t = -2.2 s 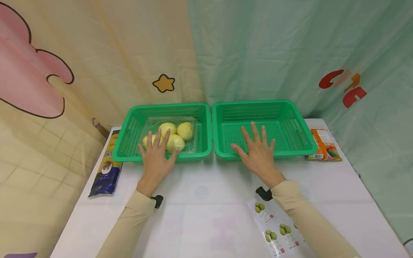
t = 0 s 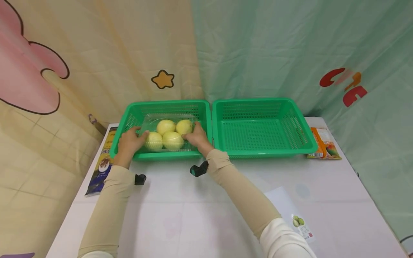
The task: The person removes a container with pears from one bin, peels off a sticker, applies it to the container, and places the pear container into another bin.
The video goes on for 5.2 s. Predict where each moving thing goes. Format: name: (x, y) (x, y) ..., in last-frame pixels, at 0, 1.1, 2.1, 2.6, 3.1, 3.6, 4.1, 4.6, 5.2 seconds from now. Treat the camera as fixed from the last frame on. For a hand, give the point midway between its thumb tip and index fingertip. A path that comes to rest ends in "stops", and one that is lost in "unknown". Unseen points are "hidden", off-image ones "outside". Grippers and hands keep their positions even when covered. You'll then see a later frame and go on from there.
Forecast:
left hand: (140, 129) (140, 127) (136, 123) (130, 123) (131, 122) (129, 123) (130, 125) (127, 123) (130, 125)
right hand: (187, 128) (185, 129) (186, 126) (185, 125) (186, 125) (190, 123) (194, 122) stops

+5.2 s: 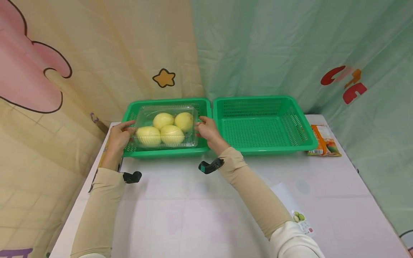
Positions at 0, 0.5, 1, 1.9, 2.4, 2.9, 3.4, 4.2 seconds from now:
right hand: (196, 122) (197, 120) (197, 120) (198, 117) (199, 116) (200, 117) (201, 117) (206, 119)

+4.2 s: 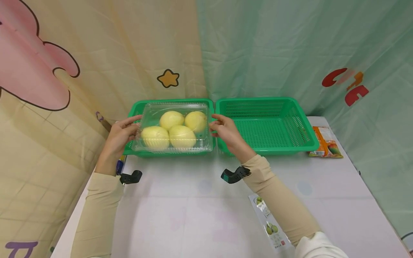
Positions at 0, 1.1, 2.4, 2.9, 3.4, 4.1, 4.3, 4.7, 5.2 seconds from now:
clear plastic container of pears: (175, 128) (179, 132) (186, 147) (189, 155) (191, 161) (196, 171) (198, 174) (203, 178) (205, 183)
left hand: (137, 120) (141, 123) (149, 134) (152, 141) (154, 146) (157, 154) (161, 157) (166, 162) (169, 165)
right hand: (209, 119) (213, 119) (222, 134) (227, 142) (229, 147) (233, 155) (234, 159) (238, 164) (240, 170)

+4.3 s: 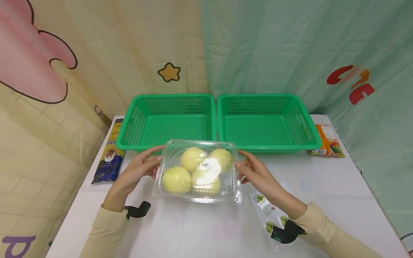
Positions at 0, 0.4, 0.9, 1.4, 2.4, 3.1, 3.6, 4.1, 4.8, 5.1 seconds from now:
clear plastic container of pears: (199, 171) (204, 176) (205, 181) (208, 182) (210, 180) (211, 178) stops
left hand: (161, 153) (166, 159) (169, 162) (172, 164) (176, 165) (176, 165) (179, 164) (179, 165) stops
right hand: (236, 157) (239, 163) (241, 169) (242, 171) (243, 168) (243, 166) (243, 163) (247, 165) (260, 198) (260, 201)

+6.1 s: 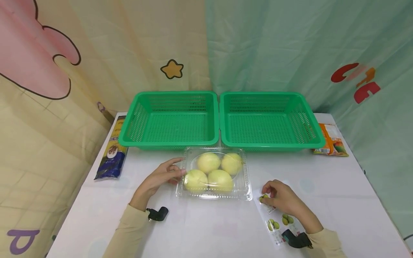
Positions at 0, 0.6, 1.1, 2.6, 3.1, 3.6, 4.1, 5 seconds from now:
white sticker with pear picture: (267, 201) (266, 204) (267, 208) (217, 167) stops
left hand: (182, 166) (183, 166) (183, 166) (180, 159) (207, 174) (215, 183) stops
right hand: (262, 199) (264, 202) (266, 205) (219, 160) stops

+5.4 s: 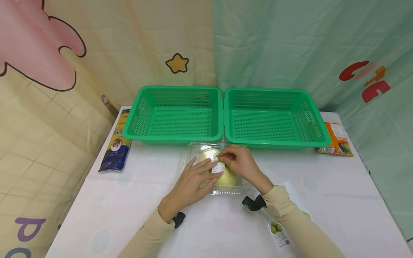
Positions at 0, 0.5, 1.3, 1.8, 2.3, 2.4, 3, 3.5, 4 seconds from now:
left hand: (218, 178) (214, 179) (212, 177) (211, 178) (211, 178) (211, 178) (201, 167) (179, 159) (182, 161)
right hand: (218, 158) (215, 160) (215, 163) (216, 166) (216, 165) (216, 164) (220, 168) (251, 157) (254, 157)

